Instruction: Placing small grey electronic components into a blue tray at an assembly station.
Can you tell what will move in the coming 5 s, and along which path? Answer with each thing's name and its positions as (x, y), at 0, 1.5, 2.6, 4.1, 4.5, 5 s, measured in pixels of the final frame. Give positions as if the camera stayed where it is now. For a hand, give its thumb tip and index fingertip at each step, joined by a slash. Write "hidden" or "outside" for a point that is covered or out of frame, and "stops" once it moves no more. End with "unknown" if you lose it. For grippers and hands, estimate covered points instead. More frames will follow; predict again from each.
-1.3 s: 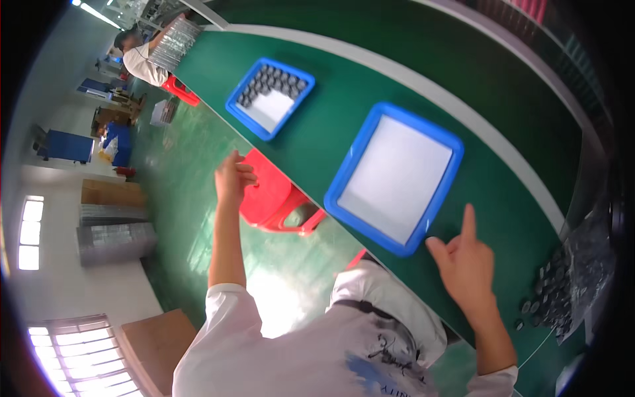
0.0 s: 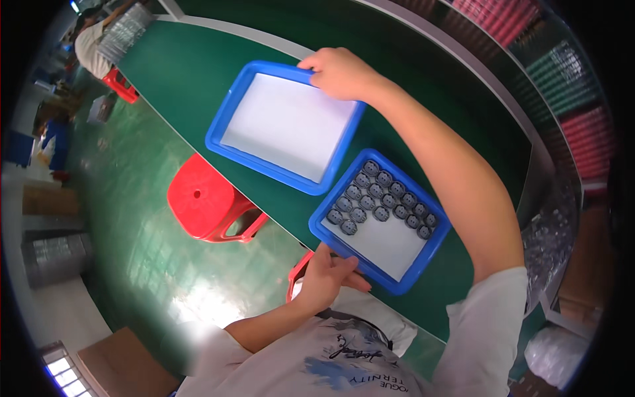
blue tray with rows of components: (380, 221) (386, 243) stops
blue tray with white liner: (286, 126) (265, 152) stops
small grey component: hidden (436, 312) (435, 310) (400, 253) stops
small grey component: hidden (438, 286) hidden (386, 242) stops
left hand: (354, 258)/(349, 247) (397, 312)/(402, 306) (423, 302)/(421, 294) (377, 248)/(382, 244) (381, 248)/(385, 243) (441, 276)/(447, 276)
right hand: (315, 79)/(299, 73) (429, 316)/(436, 308) (426, 317)/(432, 315) (398, 267)/(399, 260) (401, 265)/(406, 258) (451, 285)/(459, 282)

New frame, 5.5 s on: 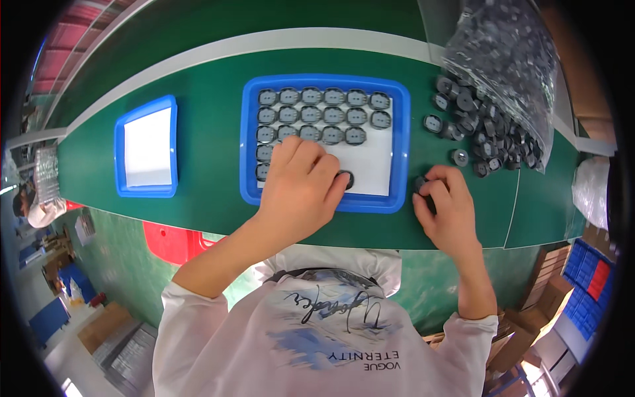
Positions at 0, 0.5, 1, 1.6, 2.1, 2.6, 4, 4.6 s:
small grey component: (421, 185) (417, 171) (378, 139) stops
small grey component: (345, 180) (335, 174) (324, 168) (307, 163) (301, 161) (310, 160) stops
small grey component: (459, 157) (459, 157) (459, 157) (444, 188) (441, 186) (438, 184) (338, 164) (335, 162)
left hand: (337, 179)/(333, 173) (328, 185)/(337, 170) (324, 184)/(330, 175) (300, 178)/(306, 169) (298, 178)/(304, 165) (243, 161)/(227, 127) (257, 177)/(254, 148) (410, 157)/(417, 146)
right hand: (419, 199)/(428, 192) (424, 192)/(424, 183) (389, 156)/(388, 147) (441, 193)/(443, 175) (433, 186)/(429, 173) (431, 195)/(438, 172) (361, 181)/(353, 175) (439, 142)/(447, 139)

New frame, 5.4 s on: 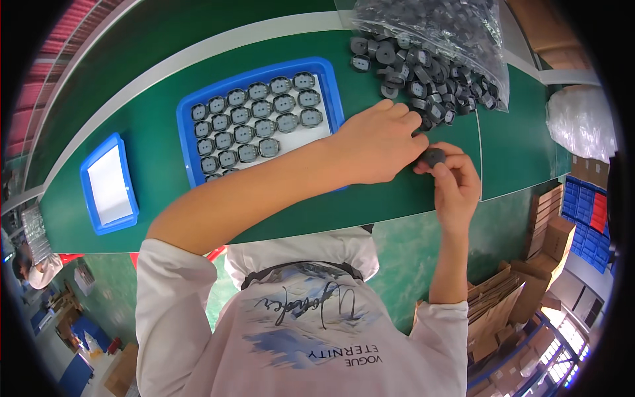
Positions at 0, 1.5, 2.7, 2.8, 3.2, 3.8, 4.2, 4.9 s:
small grey component: (433, 157) (414, 160) (317, 140) stops
small grey component: hidden (395, 145) hidden hidden (293, 144) stops
small grey component: hidden hidden (363, 67) (363, 67) (326, 106) (271, 173) (276, 173) (265, 173)
small grey component: hidden hidden hidden hidden (443, 108) (386, 177) (381, 168) (287, 170)
left hand: (403, 158)/(413, 143) (371, 159)/(380, 148) (308, 143)/(303, 137) (317, 134)/(312, 125) (366, 68)/(367, 65) (266, 194)/(270, 186) (272, 191)/(269, 175) (256, 191)/(258, 177)
right hand: (435, 167)/(438, 169) (417, 171)/(420, 161) (372, 111)/(377, 94) (385, 99)/(393, 82) (441, 113)/(444, 104) (390, 184)/(383, 170) (384, 183)/(388, 172) (301, 180)/(299, 175)

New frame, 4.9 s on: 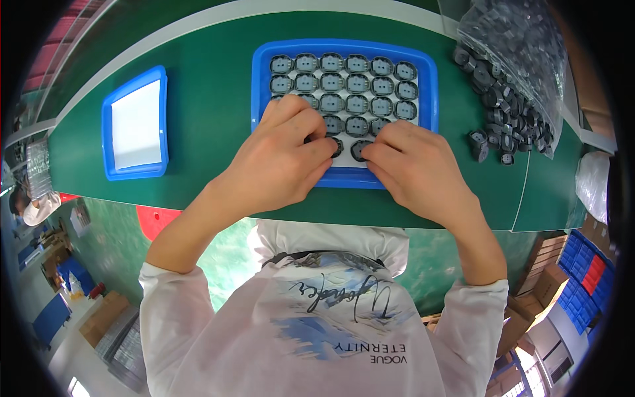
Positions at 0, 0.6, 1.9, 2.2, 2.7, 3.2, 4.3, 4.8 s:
small grey component: hidden hidden (468, 175) (459, 170) (455, 164) (464, 173) (460, 181) (459, 178)
left hand: (321, 164)/(330, 150) (363, 158)/(379, 142) (432, 184)/(443, 174) (431, 209)/(437, 198) (448, 157)/(448, 147) (452, 171)/(453, 159) (445, 165)/(458, 151) (439, 135)/(456, 128)
right hand: (372, 165)/(373, 160) (451, 147)/(462, 137) (468, 189)/(475, 185) (461, 183)/(465, 180) (462, 183)/(468, 178) (465, 180)/(469, 170) (461, 191)/(471, 189) (460, 190)/(469, 187)

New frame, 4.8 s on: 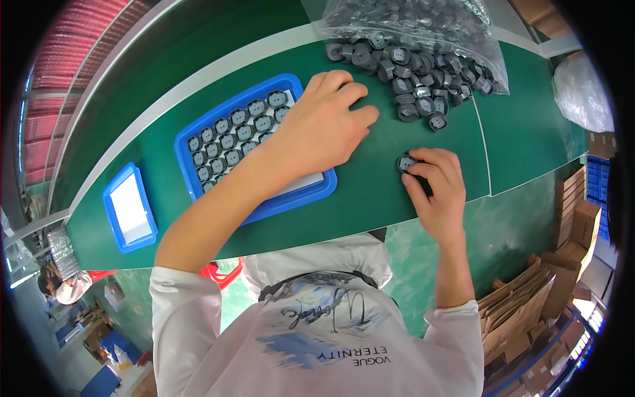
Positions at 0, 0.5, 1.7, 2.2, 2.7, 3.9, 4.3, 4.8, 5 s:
blue tray with rows of components: (253, 149) (253, 149) (253, 149) (249, 164) (191, 54) (128, 75) stops
blue tray with white liner: (129, 207) (129, 207) (129, 207) (129, 207) (129, 207) (261, 161) (281, 153) stops
small grey component: (406, 164) (409, 164) (317, 166) (322, 174) hidden hidden hidden hidden hidden
left hand: (356, 131)/(369, 116) (350, 137)/(354, 128) (289, 192)/(287, 186) (170, 206)/(183, 180) (126, 69)/(149, 68) (247, 163)/(221, 143) (410, 129)/(415, 100) (415, 135)/(420, 121) (370, 136)/(374, 123)
right hand: (408, 177)/(414, 170) (411, 177)/(415, 169) (327, 178)/(324, 173) (345, 158)/(338, 130) (245, 35)/(249, 28) (407, 115)/(417, 84) (411, 125)/(420, 94) (422, 140)/(438, 121) (434, 138)/(449, 122)

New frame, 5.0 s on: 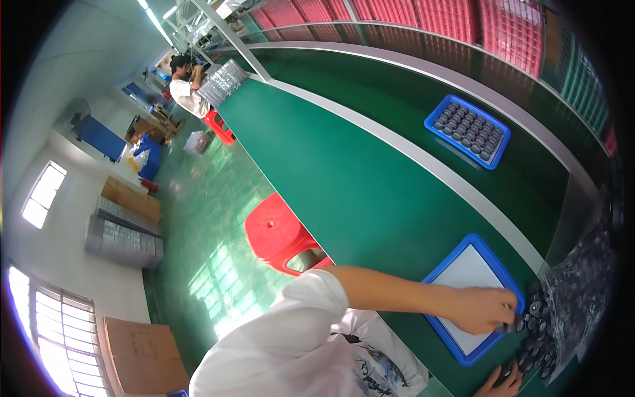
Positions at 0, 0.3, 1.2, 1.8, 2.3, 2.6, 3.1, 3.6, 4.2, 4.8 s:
blue tray with white liner: (472, 298) (472, 298) (472, 298) (472, 298) (472, 298) (472, 298) (472, 298) (472, 309) (470, 312) (469, 315)
small grey component: hidden hidden hidden (483, 300) (482, 302) (482, 303) hidden hidden (480, 307) (464, 296)
small grey component: hidden hidden (469, 305) (466, 332) (466, 332) (466, 332) (466, 332) (466, 332) (466, 332) (465, 320)
left hand: (489, 330)/(499, 326) (457, 312)/(463, 305) (462, 284)/(475, 275) (454, 275)/(475, 268) (460, 267)/(467, 268) (457, 269)/(464, 265) (462, 264)/(476, 262) (457, 274)/(470, 266) (454, 273)/(465, 263) (437, 291)/(447, 288)
right hand: (502, 364)/(515, 364) (502, 367)/(514, 366) (470, 309)/(475, 292) (476, 309)/(487, 294) (468, 285)/(473, 281) (479, 295)/(484, 290) (476, 293)/(478, 285) (473, 292)/(474, 287) (479, 317)/(486, 301) (463, 311)/(466, 302)

